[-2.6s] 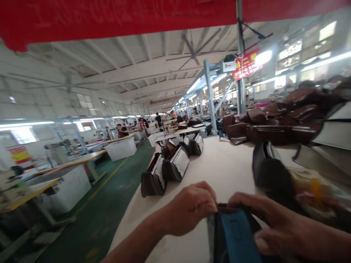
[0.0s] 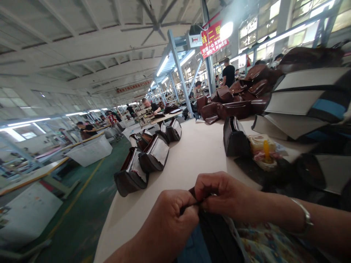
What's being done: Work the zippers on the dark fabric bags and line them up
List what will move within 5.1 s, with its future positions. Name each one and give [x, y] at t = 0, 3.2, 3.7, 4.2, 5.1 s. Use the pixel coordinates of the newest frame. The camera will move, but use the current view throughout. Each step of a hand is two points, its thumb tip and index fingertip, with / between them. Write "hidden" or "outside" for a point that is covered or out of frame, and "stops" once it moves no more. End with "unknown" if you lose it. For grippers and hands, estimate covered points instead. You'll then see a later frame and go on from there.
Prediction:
dark fabric bag with blue stripe: [207, 237] hidden hidden [338, 134] [338, 134]

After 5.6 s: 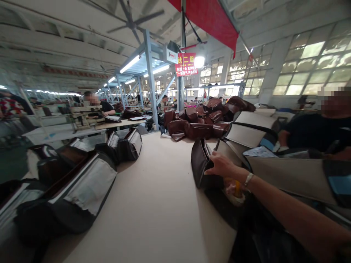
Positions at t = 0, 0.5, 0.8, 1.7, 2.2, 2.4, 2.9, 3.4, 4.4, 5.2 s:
black fabric zipper bag: [204, 165] [180, 228] outside outside outside outside outside outside outside outside
right hand: [205, 169]/[207, 161] outside unknown

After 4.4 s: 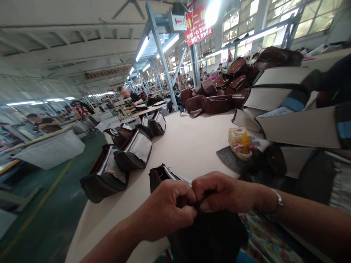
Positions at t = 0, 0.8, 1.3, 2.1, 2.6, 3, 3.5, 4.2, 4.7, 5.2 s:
black fabric zipper bag: [199, 219] [199, 220] [201, 218] [204, 221] [206, 224] [207, 248] outside outside outside outside
left hand: [192, 215]/[190, 214] [196, 216]/[196, 213] [199, 212]/[195, 213] [206, 199]/[196, 207] [206, 204]/[198, 217] [192, 216]/[182, 230] [192, 236]/[196, 247] [221, 254]/outside [196, 260]/outside [173, 235]/[161, 246]
right hand: [203, 215]/[206, 211] [205, 209]/[207, 204] [206, 203]/[209, 202] [218, 190]/[216, 195] [213, 193]/[212, 195] [196, 229]/[207, 217] [207, 233]/[208, 241] [234, 255]/[228, 260] [220, 248]/[224, 240] [200, 241]/[197, 225]

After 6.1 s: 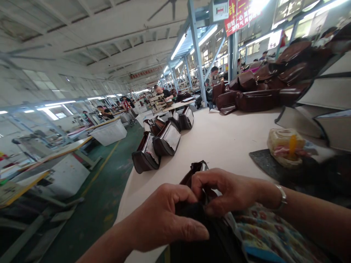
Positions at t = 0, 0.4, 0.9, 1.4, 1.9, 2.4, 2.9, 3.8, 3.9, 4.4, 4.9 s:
black fabric zipper bag: [206, 223] [208, 219] [211, 221] [211, 220] [211, 220] [210, 220] [211, 222] [212, 225] [212, 226] [213, 225] [215, 226]
left hand: [211, 237]/[194, 220] [212, 223]/[198, 222] [217, 229]/[206, 226] [216, 229]/[206, 226] [215, 227]/[204, 225] [203, 216]/[199, 223] [204, 219]/[198, 226] [206, 227]/[203, 232] [206, 227]/[204, 232] [204, 226]/[204, 229] [204, 217]/[200, 228]
right hand: [210, 222]/[203, 203] [209, 212]/[210, 205] [215, 227]/[210, 207] [215, 221]/[209, 206] [216, 223]/[210, 207] [215, 222]/[210, 206] [213, 222]/[209, 207] [215, 223]/[211, 213] [218, 222]/[213, 214] [217, 223]/[215, 211] [215, 224]/[213, 210]

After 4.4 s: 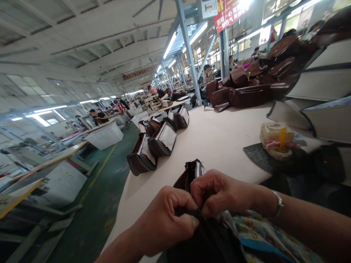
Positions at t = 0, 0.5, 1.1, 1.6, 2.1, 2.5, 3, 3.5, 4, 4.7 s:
black fabric zipper bag: [202, 223] [203, 224] [204, 224] [200, 224] [204, 222] [201, 220] [195, 214] [195, 212] [194, 211] [190, 214]
left hand: [193, 225]/[193, 228] [194, 216]/[189, 227] [194, 217]/[189, 227] [190, 216]/[192, 227] [190, 215]/[186, 228] [187, 211]/[188, 223] [189, 202]/[188, 212] [190, 207]/[189, 215] [185, 206]/[185, 217] [191, 212]/[179, 227]
right hand: [204, 221]/[204, 209] [203, 222]/[203, 208] [206, 217]/[201, 212] [205, 214]/[201, 219] [197, 206]/[201, 208] [196, 201]/[199, 203] [192, 196]/[193, 197] [200, 200]/[196, 205] [197, 203]/[196, 201] [207, 215]/[197, 221]

